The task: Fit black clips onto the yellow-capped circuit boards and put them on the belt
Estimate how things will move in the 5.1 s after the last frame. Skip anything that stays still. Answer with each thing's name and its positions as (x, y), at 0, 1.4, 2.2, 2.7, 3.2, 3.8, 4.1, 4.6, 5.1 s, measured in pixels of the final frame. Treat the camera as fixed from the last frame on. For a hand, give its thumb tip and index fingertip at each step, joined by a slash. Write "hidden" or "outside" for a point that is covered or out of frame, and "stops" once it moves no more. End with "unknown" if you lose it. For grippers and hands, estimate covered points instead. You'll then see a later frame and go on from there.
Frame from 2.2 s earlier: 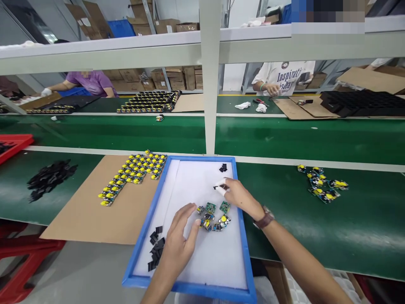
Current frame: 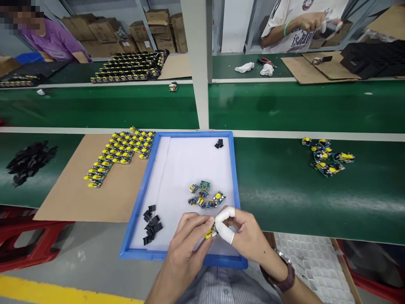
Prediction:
yellow-capped circuit board: (211, 232) (212, 234) (213, 233) (214, 232) (203, 226) (206, 226) (209, 231) (213, 230) (214, 231)
left hand: (209, 236)/(219, 222) (211, 240)/(218, 222) (215, 238)/(216, 219) (216, 238)/(213, 221) (210, 233)/(206, 217) (207, 235)/(210, 219) (209, 237)/(211, 220) (213, 238)/(214, 218) (213, 238)/(210, 218)
right hand: (216, 229)/(215, 228) (213, 226)/(211, 223) (215, 227)/(212, 221) (217, 226)/(216, 221) (211, 228)/(204, 219) (210, 228)/(209, 222) (212, 227)/(211, 222) (215, 228)/(214, 221) (220, 229)/(215, 215)

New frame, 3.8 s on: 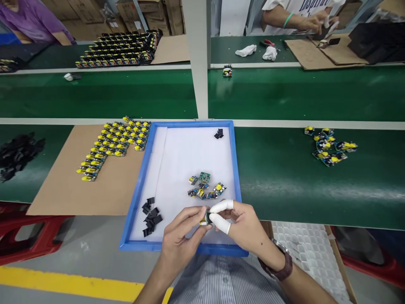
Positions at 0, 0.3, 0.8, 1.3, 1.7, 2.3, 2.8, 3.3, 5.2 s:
yellow-capped circuit board: (206, 218) (210, 222) (216, 220) (218, 220) (215, 220) (220, 224) (223, 230) (222, 226) (247, 188)
left hand: (207, 227)/(210, 211) (208, 229)/(211, 212) (213, 230)/(214, 210) (213, 229)/(210, 210) (209, 227)/(210, 212) (214, 235)/(212, 216) (217, 239)/(215, 221) (215, 236)/(213, 219) unknown
right hand: (210, 220)/(209, 213) (212, 218)/(210, 214) (215, 219)/(213, 213) (220, 220)/(214, 207) (218, 228)/(215, 214) (218, 227)/(217, 215) (218, 229)/(217, 223) (216, 226)/(213, 218) (263, 192)/(259, 187)

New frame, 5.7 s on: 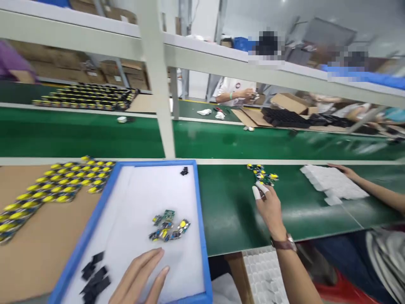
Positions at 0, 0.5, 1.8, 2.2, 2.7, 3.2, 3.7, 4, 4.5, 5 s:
yellow-capped circuit board: (260, 187) (260, 196) stops
yellow-capped circuit board: hidden (152, 243) hidden (164, 233) (143, 252) (152, 255) (162, 259) (164, 257) (159, 261) (163, 263)
black clip: hidden hidden (174, 255) (180, 242) (177, 245) (174, 249) (170, 253) (170, 252) (169, 251) (169, 260)
left hand: (153, 271)/(155, 254) (137, 268)/(137, 250) (156, 246)/(172, 228) (164, 245)/(172, 240) (148, 245)/(146, 242) unknown
right hand: (251, 190)/(249, 184) (177, 184)/(175, 185) (176, 265)/(171, 253) (183, 245)/(177, 243) (180, 250)/(183, 258) (171, 249)/(172, 253) (175, 255)/(174, 249) (169, 262)/(172, 255) (172, 259)/(172, 256) (175, 261)/(173, 256)

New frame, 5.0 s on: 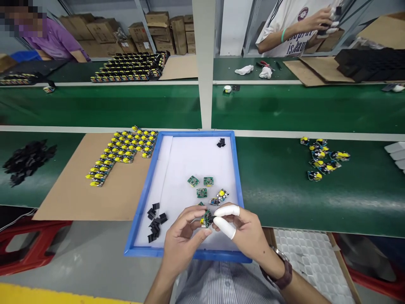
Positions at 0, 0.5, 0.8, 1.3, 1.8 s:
yellow-capped circuit board: (206, 220) (209, 223) (210, 224) (212, 224) (215, 225)
left hand: (208, 229)/(205, 215) (211, 235)/(209, 219) (213, 236)/(210, 220) (215, 236)/(212, 219) (216, 233)/(218, 215)
right hand: (217, 220)/(216, 216) (218, 223)/(217, 221) (220, 226)/(218, 225) (221, 225)/(223, 226) (222, 221)/(218, 217)

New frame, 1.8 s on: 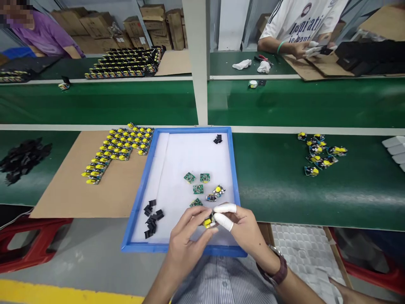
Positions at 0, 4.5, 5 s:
right hand: (216, 217)/(213, 213) (206, 195)/(208, 193) (243, 194)/(240, 187)

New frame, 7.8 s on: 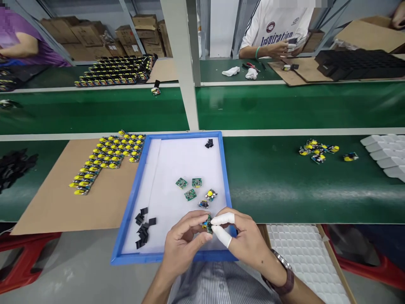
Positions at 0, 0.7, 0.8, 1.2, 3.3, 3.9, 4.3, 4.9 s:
yellow-capped circuit board: (190, 194) (190, 194) (190, 194) (190, 194) hidden (183, 216) (186, 218) (188, 219)
black clip: hidden hidden hidden hidden hidden (220, 215) (210, 219) (195, 219)
left hand: (209, 236)/(208, 219) (207, 235)/(212, 218) (206, 236)/(211, 218) (201, 234)/(204, 218) (186, 242)/(185, 232) (185, 222)/(186, 206) (183, 219)/(189, 209) (182, 219)/(189, 206)
right hand: (216, 228)/(208, 225) (217, 233)/(211, 218) (215, 236)/(209, 221) (210, 229)/(204, 221) unknown

